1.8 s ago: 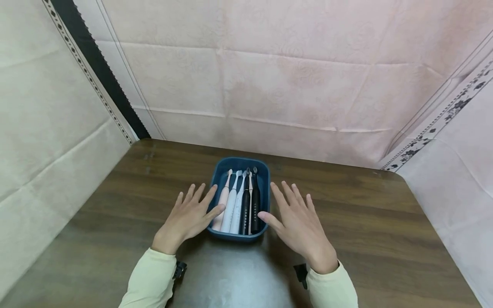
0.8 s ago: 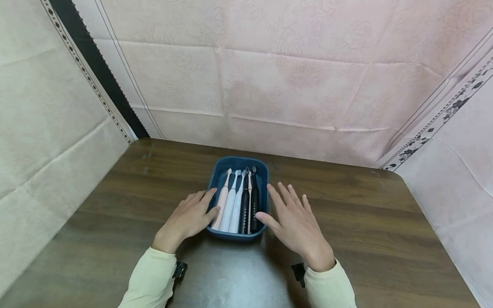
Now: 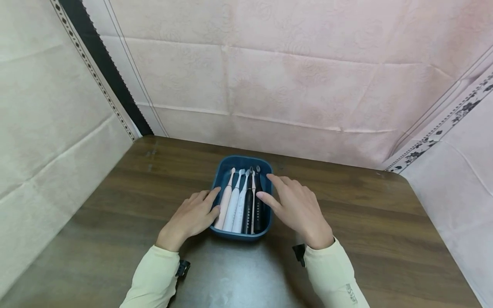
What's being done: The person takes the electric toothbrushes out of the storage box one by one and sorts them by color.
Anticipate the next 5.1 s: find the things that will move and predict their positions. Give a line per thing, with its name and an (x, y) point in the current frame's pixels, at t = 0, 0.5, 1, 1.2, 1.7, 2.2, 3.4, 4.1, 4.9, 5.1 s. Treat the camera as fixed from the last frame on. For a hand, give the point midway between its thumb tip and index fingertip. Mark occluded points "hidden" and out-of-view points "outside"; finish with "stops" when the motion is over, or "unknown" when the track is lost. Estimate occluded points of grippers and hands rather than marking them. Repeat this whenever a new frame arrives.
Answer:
plain black electric toothbrush: (258, 202) (258, 202) (258, 202) (258, 202) (258, 202) (258, 202) (255, 193) (258, 194) (277, 172) (281, 173)
right hand: (262, 185) (254, 179) (251, 178) (252, 180) (253, 193) (252, 192) (251, 180) (255, 188) (275, 170) (279, 168)

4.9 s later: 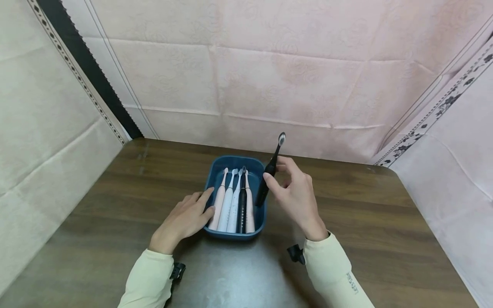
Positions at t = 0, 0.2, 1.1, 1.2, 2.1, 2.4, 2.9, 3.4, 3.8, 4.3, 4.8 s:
plain black electric toothbrush: (270, 171) (274, 171) (299, 168) (300, 168) (289, 167) (287, 165) (284, 162) (285, 164) (284, 164) stops
right hand: (267, 169) (271, 167) (296, 164) (296, 164) (287, 162) (284, 160) (282, 158) (282, 159) (281, 159) stops

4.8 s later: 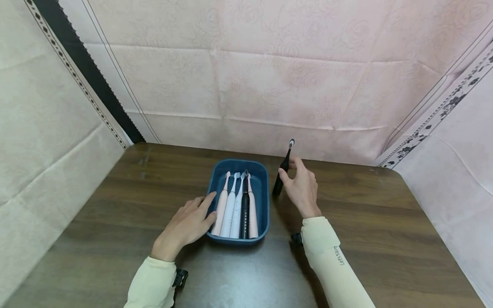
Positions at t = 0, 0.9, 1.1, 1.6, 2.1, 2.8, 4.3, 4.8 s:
right hand: (281, 164) (281, 168) (280, 168) (280, 169) (284, 170) (293, 173) (247, 172) (245, 182)

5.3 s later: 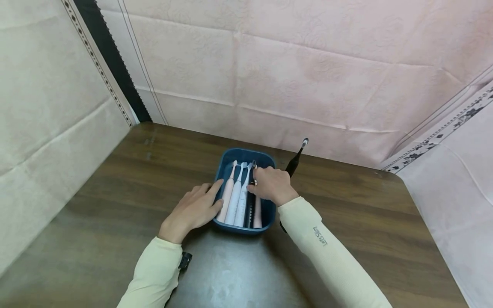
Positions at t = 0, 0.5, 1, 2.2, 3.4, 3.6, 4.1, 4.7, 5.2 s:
black electric toothbrush with metallic ring: (251, 198) (251, 198) (251, 198) (252, 192) (258, 194) (258, 195) (260, 195) (266, 188) (276, 174)
right hand: (250, 187) (249, 188) (248, 190) (249, 184) (255, 186) (255, 188) (256, 189) (262, 179) (271, 167)

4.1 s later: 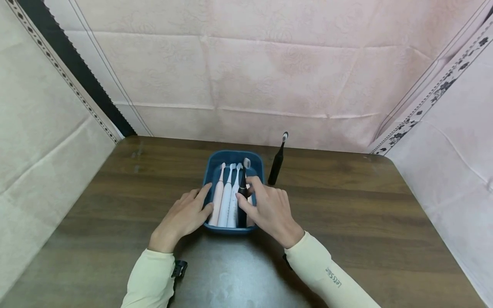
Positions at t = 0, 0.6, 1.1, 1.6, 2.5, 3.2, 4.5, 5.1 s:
black electric toothbrush with metallic ring: (243, 194) (246, 186) (253, 171) (256, 167) (297, 156) (303, 155) (291, 157) (291, 156)
right hand: (241, 188) (245, 178) (251, 165) (256, 159) (297, 150) (304, 148) (292, 151) (290, 152)

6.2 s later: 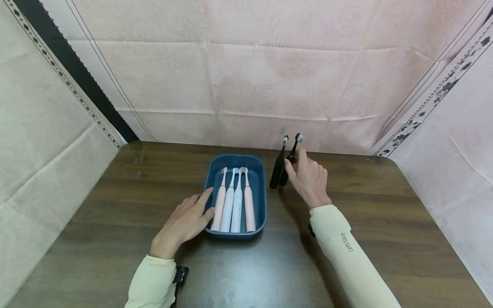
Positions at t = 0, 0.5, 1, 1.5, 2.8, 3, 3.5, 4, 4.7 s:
right hand: (290, 158) (290, 160) (296, 166) (302, 173) (255, 173) (250, 174) (243, 176) (242, 180) (244, 189)

